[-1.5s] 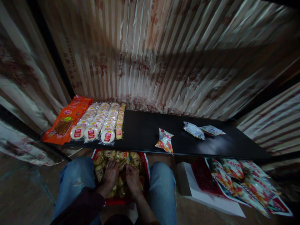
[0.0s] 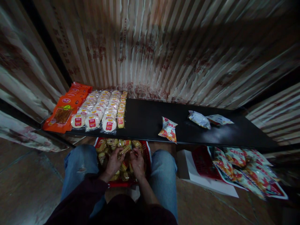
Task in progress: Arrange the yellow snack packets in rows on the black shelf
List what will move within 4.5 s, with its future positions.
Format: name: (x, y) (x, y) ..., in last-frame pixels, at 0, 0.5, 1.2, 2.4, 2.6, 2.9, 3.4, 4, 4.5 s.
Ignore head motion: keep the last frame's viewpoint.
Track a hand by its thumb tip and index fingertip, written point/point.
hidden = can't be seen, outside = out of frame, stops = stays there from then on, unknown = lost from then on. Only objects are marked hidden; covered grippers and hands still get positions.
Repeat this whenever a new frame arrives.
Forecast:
small yellow snack packet: (125, 150) (127, 152) (129, 154) (129, 150) (130, 148) (133, 140) (136, 127) (137, 118) (137, 113)
left hand: (124, 155)/(124, 150) (126, 161)/(131, 155) (127, 157)/(127, 151) (126, 155)/(127, 149) (127, 153)/(128, 146) (130, 146)/(131, 142) (132, 135)/(134, 131) (134, 125)/(135, 121) (135, 117)/(136, 115)
right hand: (132, 152)/(133, 149) (133, 152)/(133, 148) (133, 153)/(133, 148) (132, 155)/(133, 147) (132, 153)/(134, 145) (134, 146)/(136, 139) (137, 132)/(139, 127) (138, 124)/(139, 119) (138, 120)/(139, 114)

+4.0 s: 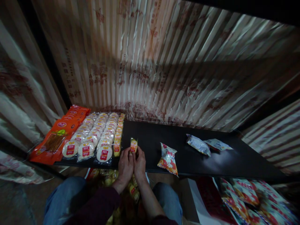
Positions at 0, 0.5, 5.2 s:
small yellow snack packet: (134, 146) (133, 139) (127, 120)
left hand: (130, 154)/(132, 149) (132, 144)/(132, 141) (138, 126)/(136, 124)
right hand: (135, 152)/(136, 146) (134, 146)/(136, 140) unknown

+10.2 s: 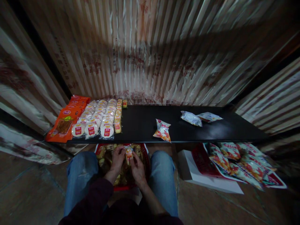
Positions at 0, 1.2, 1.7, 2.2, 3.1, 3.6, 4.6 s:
small yellow snack packet: (129, 156) (127, 156) (125, 156) (126, 158) (131, 153) (131, 146) (131, 130)
left hand: (125, 149)/(125, 148) (126, 155)/(126, 153) (123, 153)/(124, 154) unknown
right hand: (131, 157)/(130, 151) (131, 161)/(130, 154) (131, 159)/(128, 154) (133, 159)/(129, 155) (131, 158)/(132, 151) (133, 152)/(133, 147) (132, 134)/(133, 131)

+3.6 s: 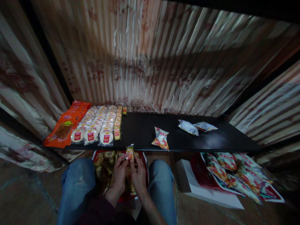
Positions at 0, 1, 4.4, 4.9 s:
small yellow snack packet: (130, 153) (130, 137) (126, 113) (125, 113)
left hand: (129, 160)/(129, 156) (129, 143)/(130, 139) (135, 115)/(134, 112) (130, 115)/(128, 114)
right hand: (132, 159)/(132, 154) (132, 141)/(132, 138) (128, 117)/(128, 113) (128, 116)/(127, 113)

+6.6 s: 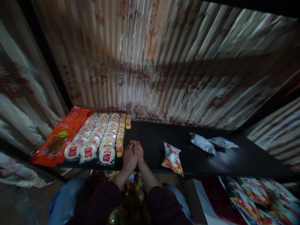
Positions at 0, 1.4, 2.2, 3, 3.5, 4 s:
small yellow snack packet: hidden (130, 201) (130, 194) (127, 199) (127, 203) (128, 207)
left hand: (134, 147)/(135, 145) (128, 210)/(130, 201) (130, 201)/(130, 186) (126, 197)/(125, 189) (123, 195)/(125, 194) unknown
right hand: (134, 145)/(129, 144) (139, 203)/(135, 196) (137, 199)/(135, 189) (135, 203)/(133, 193) (135, 203)/(133, 194) (137, 204)/(134, 194)

